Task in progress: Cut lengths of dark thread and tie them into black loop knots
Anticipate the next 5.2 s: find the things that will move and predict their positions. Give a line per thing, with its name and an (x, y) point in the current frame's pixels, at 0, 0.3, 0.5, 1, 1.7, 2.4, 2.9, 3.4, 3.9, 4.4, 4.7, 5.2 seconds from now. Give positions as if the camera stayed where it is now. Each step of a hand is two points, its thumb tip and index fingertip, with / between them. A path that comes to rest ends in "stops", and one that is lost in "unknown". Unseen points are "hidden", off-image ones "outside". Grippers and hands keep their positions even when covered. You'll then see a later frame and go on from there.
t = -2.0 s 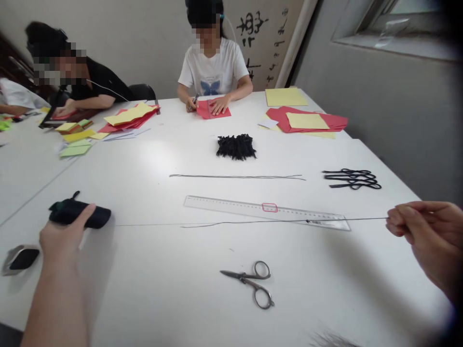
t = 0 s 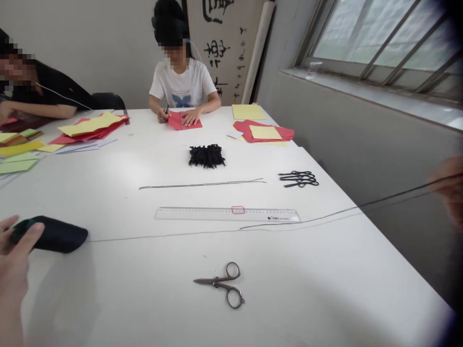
metal scissors: (220, 282) (220, 282) (220, 282) (220, 282) (220, 282) (220, 282) (220, 282) (218, 283) (219, 283) (232, 258) (233, 248) (229, 251)
length of dark thread: hidden hidden (260, 236) (262, 236) (270, 181) (316, 182) (280, 220) (281, 220) (281, 217) (277, 215) stops

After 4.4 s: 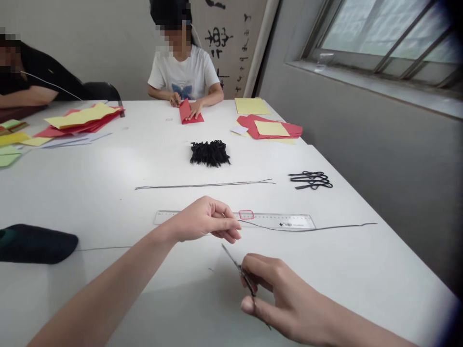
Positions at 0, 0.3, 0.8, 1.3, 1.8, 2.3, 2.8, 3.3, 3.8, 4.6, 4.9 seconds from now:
metal scissors: (246, 277) (246, 264) (241, 266) (240, 264) (227, 304) (230, 308) stops
length of dark thread: (305, 229) (302, 228) (301, 226) (301, 225) (305, 226) (239, 206) (253, 206) (238, 212) (224, 185) (229, 204) (231, 211)
left hand: (244, 226)/(239, 232) (244, 225)/(238, 232) (245, 230)/(239, 235) (245, 225)/(239, 232) (243, 224)/(242, 235) (236, 205)/(242, 220) (227, 207)/(230, 225) (238, 223)/(242, 208) (163, 186)/(160, 192) (158, 209)/(159, 210) (155, 212)/(159, 206)
right hand: (241, 299)/(253, 294) (241, 277)/(255, 286) (231, 281)/(251, 284) (231, 272)/(249, 281) (250, 307)/(236, 308) (242, 206)/(237, 214) (271, 202)/(269, 216) (244, 214)/(242, 225) (291, 185)/(291, 193) (298, 201)/(299, 205) (302, 207)/(301, 209)

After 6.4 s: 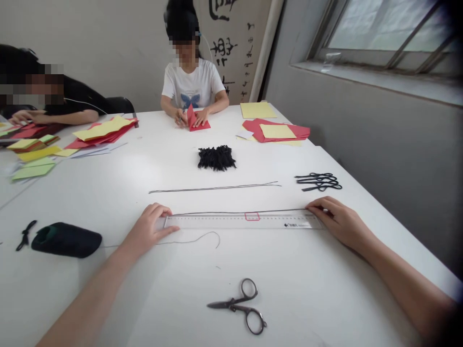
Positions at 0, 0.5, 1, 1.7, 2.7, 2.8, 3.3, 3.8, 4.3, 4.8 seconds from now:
length of dark thread: (239, 212) (235, 213) (236, 213) (247, 217) (212, 196) (212, 196) (215, 194) stops
left hand: (178, 225)/(172, 217) (177, 226)/(171, 217) (177, 226)/(171, 217) (214, 209)/(216, 196) (165, 207)/(161, 195) (170, 207)/(162, 195) (167, 204)/(158, 193) (163, 205)/(152, 196) (162, 203)/(152, 194) (153, 192)/(156, 186)
right hand: (311, 208)/(308, 210) (320, 211)/(314, 213) (322, 215)/(316, 212) (277, 194)/(274, 199) (270, 195)/(269, 197) (271, 195)/(270, 197) (273, 193)/(273, 195) stops

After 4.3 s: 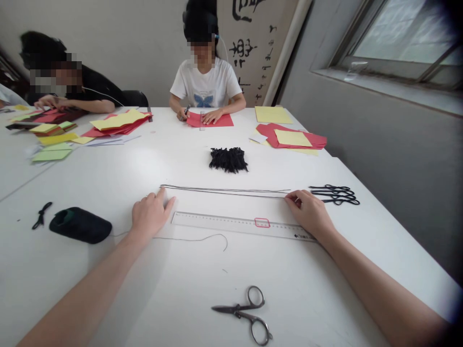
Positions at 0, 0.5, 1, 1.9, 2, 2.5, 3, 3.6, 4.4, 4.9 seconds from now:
length of dark thread: (224, 194) (224, 193) (222, 193) (215, 191) (210, 191) (204, 168) (224, 165) (244, 177) (246, 187) (238, 180)
dark thread strands: (226, 190) (226, 190) (224, 189) (216, 189) (212, 188) (205, 168) (222, 165) (242, 176) (239, 185) (234, 179)
left hand: (173, 198)/(163, 188) (164, 186)/(166, 181) (156, 185)/(159, 184) (157, 178)/(158, 178) (157, 176)/(158, 176) (151, 176)/(151, 177) (197, 154)/(212, 153) (172, 155)/(176, 151) (191, 159)/(206, 167) (225, 175)/(218, 192)
right hand: (288, 199)/(287, 201) (287, 199)/(287, 201) (287, 199)/(286, 201) (254, 180)/(249, 171) (215, 179)/(210, 167) (216, 164)/(221, 180) (233, 140)/(240, 168) (251, 166)/(259, 190) (250, 174)/(257, 203) (252, 167)/(259, 191)

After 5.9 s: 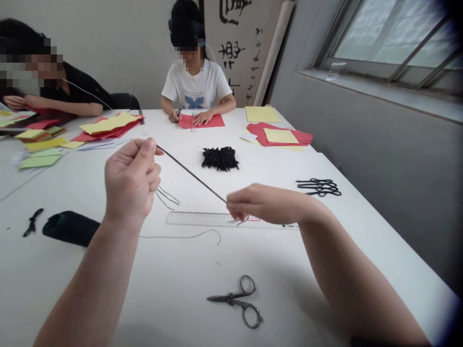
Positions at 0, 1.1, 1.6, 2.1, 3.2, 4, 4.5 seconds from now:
length of dark thread: (194, 175) (238, 163) (239, 176) (243, 178) (249, 193) (256, 196) (265, 193)
dark thread strands: (194, 175) (238, 163) (239, 176) (243, 178) (249, 193) (256, 196) (265, 193)
left hand: (160, 140)/(162, 158) (220, 183)/(213, 198) (228, 182)/(250, 199) (239, 196)/(235, 209) (252, 201)/(262, 207) (261, 219)/(264, 224) (229, 213)/(234, 203)
right hand: (233, 208)/(242, 220) (249, 149)/(247, 175) (243, 150)/(241, 170) (251, 148)/(254, 157) (257, 148)/(262, 153) (259, 145)/(267, 151) (280, 133)/(293, 152)

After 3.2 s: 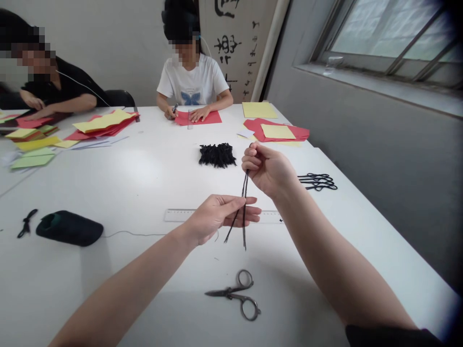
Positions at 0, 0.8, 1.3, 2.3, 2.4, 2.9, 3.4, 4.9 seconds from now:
length of dark thread: (245, 188) (252, 191) (260, 187) (251, 197) (251, 196) (255, 192) (235, 198) (226, 193)
dark thread strands: (245, 188) (252, 191) (260, 187) (251, 197) (251, 196) (255, 192) (235, 198) (226, 193)
left hand: (248, 196)/(258, 202) (257, 214)/(260, 219) (225, 208)/(231, 199) (257, 215)/(258, 217) (258, 217)/(256, 222) (252, 212)/(250, 218) (232, 198)/(230, 205) (229, 195)/(231, 198)
right hand: (252, 143)/(258, 148) (255, 140)/(262, 146) (275, 126)/(288, 145) (260, 142)/(268, 155) (260, 142)/(268, 155) (273, 133)/(284, 149) (235, 188)/(237, 179) (236, 196)/(237, 203)

